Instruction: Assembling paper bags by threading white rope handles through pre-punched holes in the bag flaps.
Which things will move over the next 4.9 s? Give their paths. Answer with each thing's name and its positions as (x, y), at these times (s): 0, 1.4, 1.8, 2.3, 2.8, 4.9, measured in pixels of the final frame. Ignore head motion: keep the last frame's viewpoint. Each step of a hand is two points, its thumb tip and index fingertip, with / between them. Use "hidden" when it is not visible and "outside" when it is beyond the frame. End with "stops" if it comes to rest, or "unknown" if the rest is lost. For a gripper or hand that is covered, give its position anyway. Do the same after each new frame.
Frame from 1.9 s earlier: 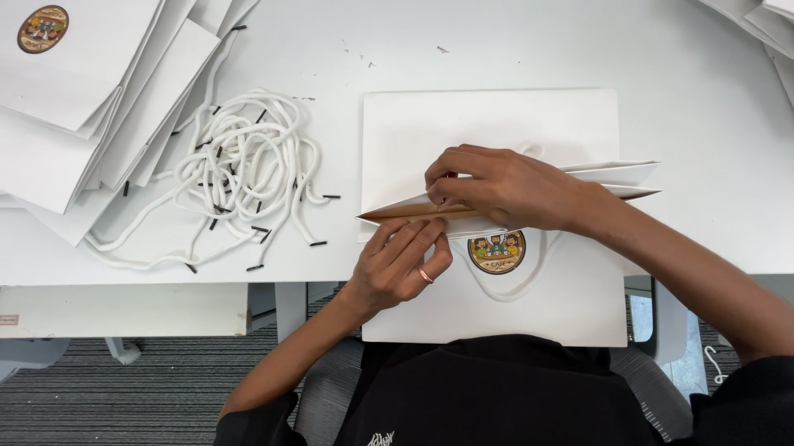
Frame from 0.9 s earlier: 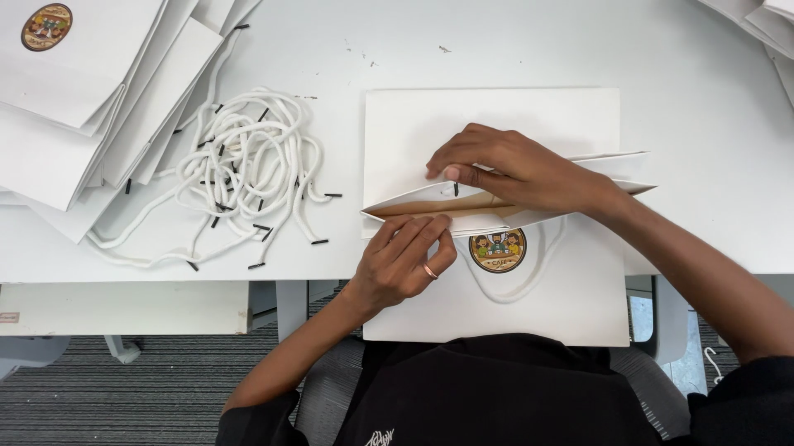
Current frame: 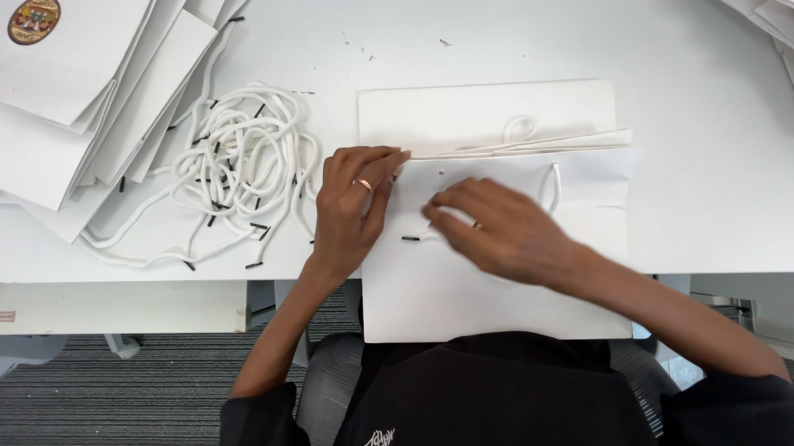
white rope handle with black tips: (546, 211) (549, 217) (551, 217) (548, 219) (551, 229) hidden
left hand: (396, 178)/(407, 152) (405, 201)/(438, 187) (411, 197)/(426, 187) (406, 193)/(416, 186) (430, 199)/(417, 202) (447, 181)/(453, 170)
right hand: (443, 217)/(441, 200) (448, 214)/(457, 211) (442, 208)/(451, 202) (434, 214)/(452, 205) (454, 233)/(462, 236) unknown

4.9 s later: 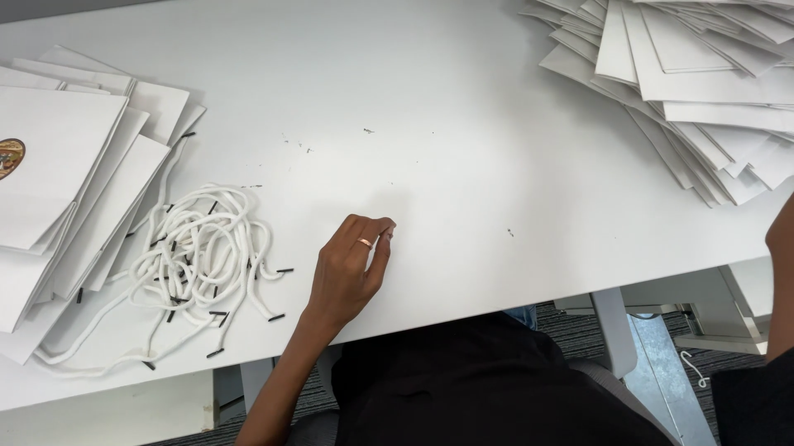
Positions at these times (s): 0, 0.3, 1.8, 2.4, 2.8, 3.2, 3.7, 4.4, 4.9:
white paper bag with round logo: (47, 164) (47, 164) (416, 208) (440, 218) (430, 205) stops
white rope handle with black tips: hidden hidden hidden hidden (228, 189) (327, 153) (411, 182) (444, 216) (418, 191)
left hand: (385, 234)/(388, 225) (389, 240)/(389, 233) (364, 252)/(385, 228) (323, 255)/(357, 210) (226, 192)/(223, 182) (319, 150)/(326, 144) (399, 188)/(403, 182) (419, 227)/(427, 204) unknown

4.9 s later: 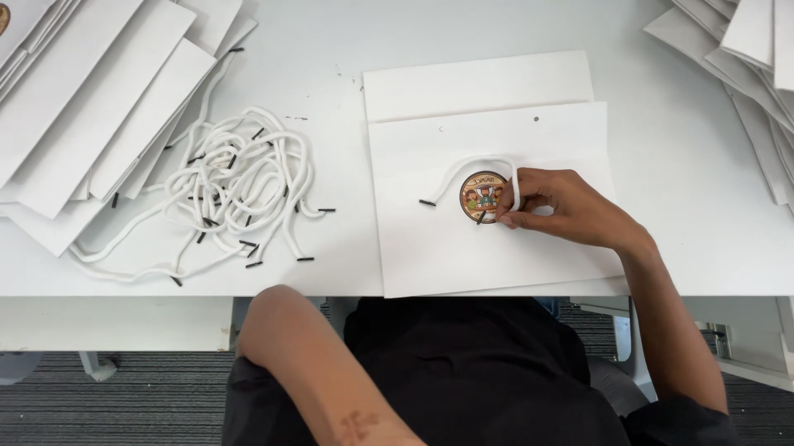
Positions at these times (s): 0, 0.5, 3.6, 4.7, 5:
white paper bag with round logo: (491, 177) (491, 177) (491, 177) (521, 191) (520, 192)
white rope handle with black tips: (484, 161) (482, 155) (531, 133) (552, 157) (551, 160)
right hand: (501, 222)/(504, 217) (501, 220)/(501, 215) (575, 181)/(572, 165) (592, 135)/(599, 130) (580, 142)/(589, 137)

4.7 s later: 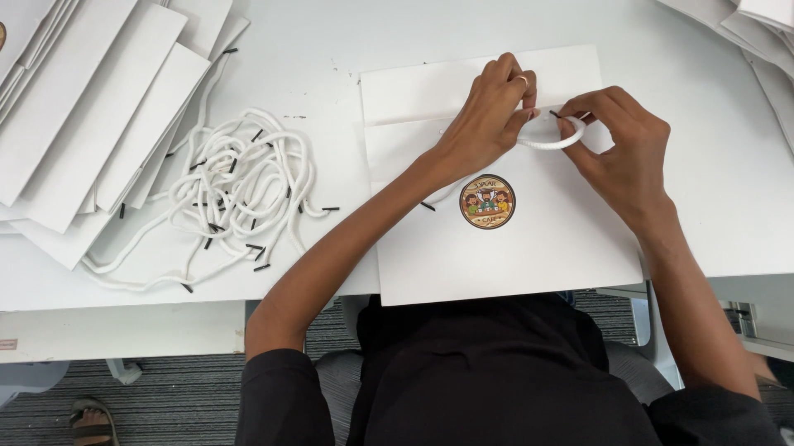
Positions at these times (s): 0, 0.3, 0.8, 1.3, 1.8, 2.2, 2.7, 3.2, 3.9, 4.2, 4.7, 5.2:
white paper bag with round logo: (499, 180) (498, 180) (498, 193) (488, 204) (492, 207) (490, 207) (505, 196) stops
white rope handle with black tips: (527, 144) (526, 147) (518, 160) (507, 181) (487, 178) (517, 156) (528, 165) (545, 145) (547, 147) (569, 136) (561, 148) (560, 156)
left hand: (536, 112)/(524, 110) (532, 106)/(520, 107) (536, 117)/(527, 120) (522, 134)/(533, 131) (508, 124)/(506, 122) (475, 152)/(464, 136) (430, 150)/(433, 137) (434, 150)/(437, 135) (446, 156)/(440, 147) (449, 146)/(447, 140) (446, 138)/(449, 138) (433, 147)/(446, 142)
right hand: (566, 119)/(572, 114) (555, 128)/(563, 121) (554, 142)/(561, 133) (555, 157)/(547, 150) (545, 162)/(544, 131) (573, 127)/(569, 128) (566, 149)/(546, 128) (483, 240)/(487, 229) (476, 216)/(487, 208) (466, 161)/(468, 152) (453, 167)/(456, 157) (440, 170)/(456, 150)

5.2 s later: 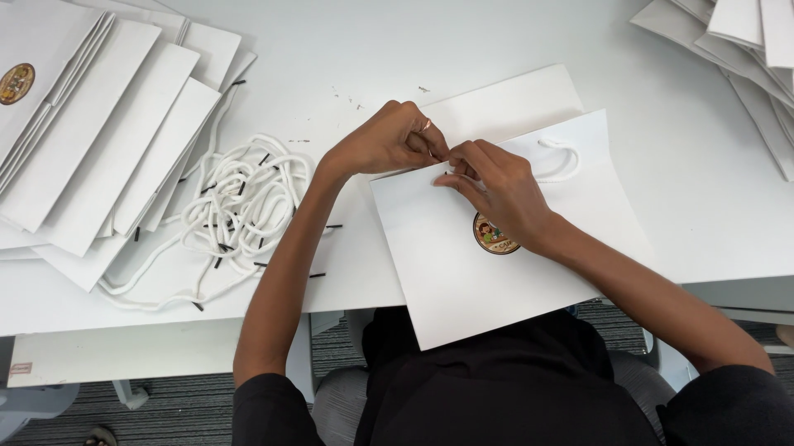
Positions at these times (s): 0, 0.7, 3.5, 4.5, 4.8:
white paper bag with round logo: (60, 92) (60, 92) (60, 92) (88, 102) (290, 115)
left hand: (431, 162)/(444, 157) (435, 144)/(431, 150) (382, 127)/(387, 122) (111, 106)/(112, 99) (301, 93)/(297, 76)
right hand: (438, 183)/(453, 164) (453, 175)/(464, 169) (547, 59)/(549, 31) (466, 193)/(461, 175) (470, 178)/(463, 152)

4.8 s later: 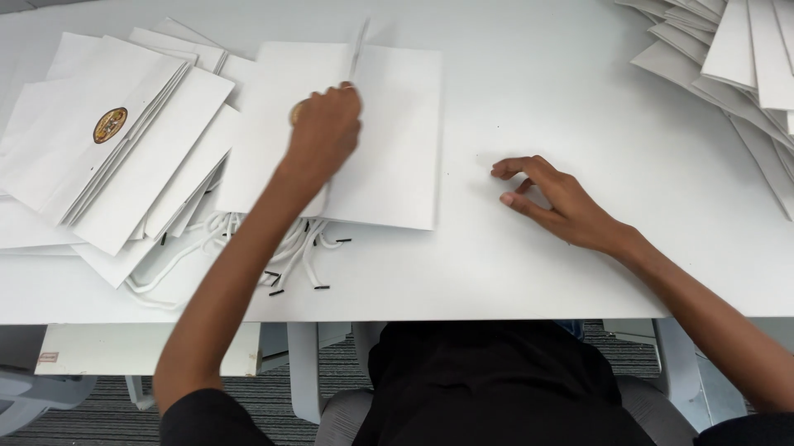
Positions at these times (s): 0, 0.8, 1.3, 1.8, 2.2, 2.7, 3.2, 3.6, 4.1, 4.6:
white paper bag with round logo: (333, 134) (491, 125) (494, 187) (512, 233) (503, 236) stops
pile of white rope handles: (280, 245) (340, 225) (289, 195) (271, 161) (282, 156) stops
white rope handle with black tips: hidden hidden hidden (336, 119) (406, 120) (445, 95) (428, 123) (468, 136) (499, 154) (494, 154)
left hand: (341, 114)/(339, 97) (476, 259)/(427, 182) (344, 193)/(334, 147) (319, 123)/(319, 106) (405, 112)/(408, 96) (406, 75)/(408, 65) (436, 97)/(436, 85) (456, 121)/(458, 103) (473, 146)/(483, 128) (457, 153)/(475, 128)
right hand: (505, 199)/(497, 172) (603, 142)/(602, 119) (604, 143)/(598, 116) (565, 130)/(551, 112) (487, 149)/(472, 104) (513, 135)/(515, 135) (511, 129)/(506, 111) (490, 171)/(484, 171) (517, 128)/(507, 120) (527, 115)/(526, 103)

